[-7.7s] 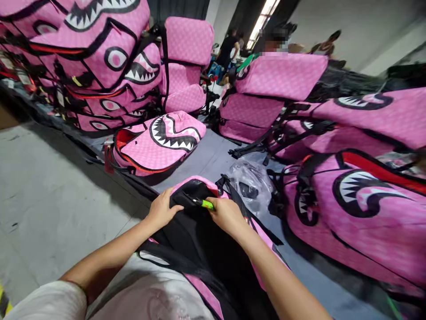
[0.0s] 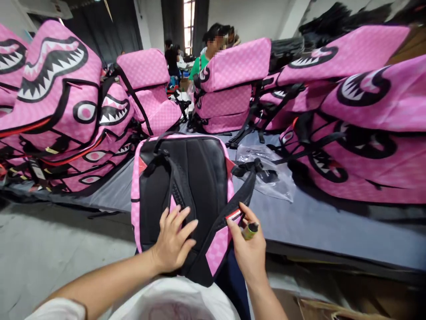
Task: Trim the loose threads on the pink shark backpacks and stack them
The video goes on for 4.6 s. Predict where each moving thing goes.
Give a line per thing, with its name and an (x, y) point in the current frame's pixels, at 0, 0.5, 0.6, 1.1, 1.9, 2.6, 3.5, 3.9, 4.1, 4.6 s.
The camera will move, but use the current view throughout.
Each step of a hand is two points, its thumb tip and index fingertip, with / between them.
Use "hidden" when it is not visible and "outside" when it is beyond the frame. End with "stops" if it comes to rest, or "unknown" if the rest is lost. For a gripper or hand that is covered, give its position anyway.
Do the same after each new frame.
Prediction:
pink shark backpack: (184, 204) (176, 205) (175, 203) (174, 205) (176, 201) (173, 198) (182, 198) stops
green marker pen: (250, 231) (240, 237) (237, 235) (233, 239) (233, 201) (254, 222) (245, 226) (243, 222) (240, 219) (245, 218)
left hand: (190, 235)/(196, 219) (224, 208)/(219, 191) (221, 204)/(213, 189) (212, 200)/(201, 183) (209, 204)/(208, 196) (208, 213)/(206, 212) (218, 219)/(217, 218) stops
right hand: (230, 219)/(239, 204) (220, 223)/(237, 208) (219, 224)/(235, 208) (217, 228)/(233, 211) (231, 196)/(236, 179) (239, 213)/(237, 208) (230, 216)/(228, 220) (227, 214)/(226, 218) stops

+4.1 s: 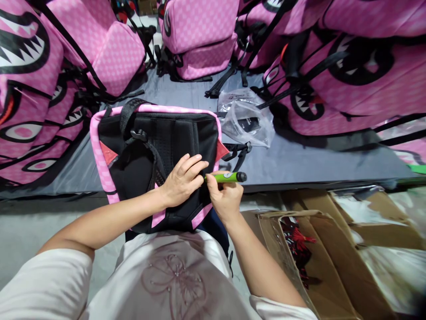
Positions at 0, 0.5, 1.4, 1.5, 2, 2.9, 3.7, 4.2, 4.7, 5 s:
pink shark backpack: (158, 167) (159, 166) (157, 165) (156, 163) (154, 165) (156, 164) (155, 166) (132, 201) (167, 204) (171, 198)
green marker pen: (224, 177) (229, 175) (230, 171) (234, 171) (235, 175) (226, 177) (230, 174) hidden (237, 172) (213, 176)
left hand: (201, 180)/(200, 179) (203, 180)/(200, 179) (203, 180)/(201, 179) (203, 180)/(200, 179) (202, 179)/(199, 178) (202, 175)/(197, 179) (202, 172)/(194, 177) (164, 210)/(144, 198) (174, 183)/(171, 177) (164, 175)/(168, 168)
right hand: (209, 174)/(208, 177) (211, 173)/(211, 176) (212, 170)/(212, 174) (214, 170)/(213, 174) (217, 172)/(215, 178) (209, 176)/(209, 177) (215, 175)/(214, 177) (290, 200)/(247, 163) (208, 172)/(207, 163) (193, 175)/(193, 169)

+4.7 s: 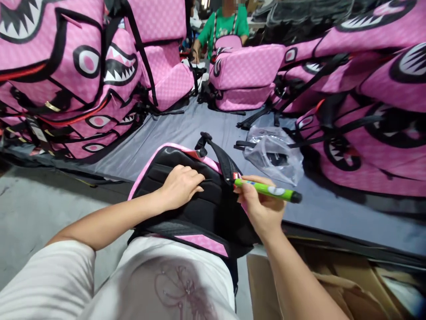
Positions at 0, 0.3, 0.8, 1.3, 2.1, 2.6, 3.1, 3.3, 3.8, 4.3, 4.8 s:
pink shark backpack: (193, 203) (198, 198) (200, 201) (198, 201) (193, 202) (190, 198) (189, 198) (189, 198) (187, 197) (185, 198) (186, 193)
green marker pen: (266, 189) (242, 189) (207, 196) (210, 191) (206, 173) (200, 173) (199, 173) (200, 173) (198, 174) (201, 175) (197, 175)
left hand: (202, 188)/(200, 182) (198, 177)/(200, 174) (195, 167)/(205, 141) (190, 172)/(206, 138) (190, 167)/(196, 144) (190, 166)/(189, 147) stops
right hand: (240, 183)/(239, 177) (224, 183)/(224, 179) (198, 186)/(194, 177) (200, 187)/(198, 174) (197, 175)/(196, 172) (197, 175)/(190, 174) (198, 176)/(188, 175) (197, 175)/(189, 174) (197, 176)/(189, 176) (200, 177)/(190, 178) (191, 174)/(192, 173)

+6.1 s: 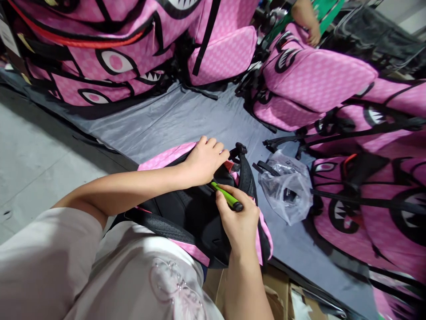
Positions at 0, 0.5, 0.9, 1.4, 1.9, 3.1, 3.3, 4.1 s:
pink shark backpack: (198, 208) (201, 211) (210, 222) (214, 222) (215, 220) (212, 219) (212, 218) (210, 213)
green marker pen: (226, 196) (226, 196) (213, 190) (214, 192) (211, 191) (207, 186) stops
left hand: (216, 169)/(222, 155) (210, 174)/(222, 153) (194, 177)/(228, 141) (193, 164)/(224, 145) (189, 165)/(210, 138) (190, 162)/(210, 137) stops
right hand: (222, 193)/(220, 190) (222, 194)/(220, 189) (209, 189)/(207, 180) (211, 192)/(209, 182) (207, 191)/(205, 181) (202, 184)/(199, 174) stops

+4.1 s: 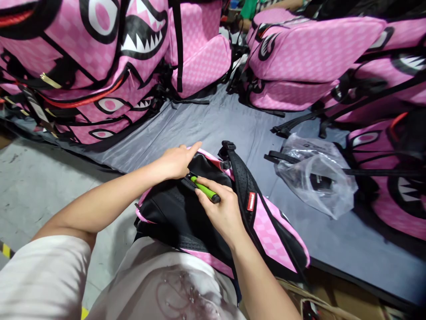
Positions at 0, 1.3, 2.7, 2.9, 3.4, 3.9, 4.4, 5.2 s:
pink shark backpack: (216, 218) (215, 217) (204, 210) (206, 215) (211, 215) (212, 221) (212, 226) (210, 228)
green marker pen: (204, 188) (203, 185) (329, 205) (327, 189) (307, 185) (353, 199) (308, 209) (250, 211)
small black card tag: hidden hidden hidden hidden (317, 179) (332, 182) (252, 189) (221, 185)
right hand: (198, 189)/(194, 180) (198, 187)/(193, 178) (302, 189)/(300, 179) (330, 193)/(325, 180) (302, 189)/(306, 190) (342, 189)/(331, 188) (281, 195)/(275, 193) (241, 195)/(231, 193)

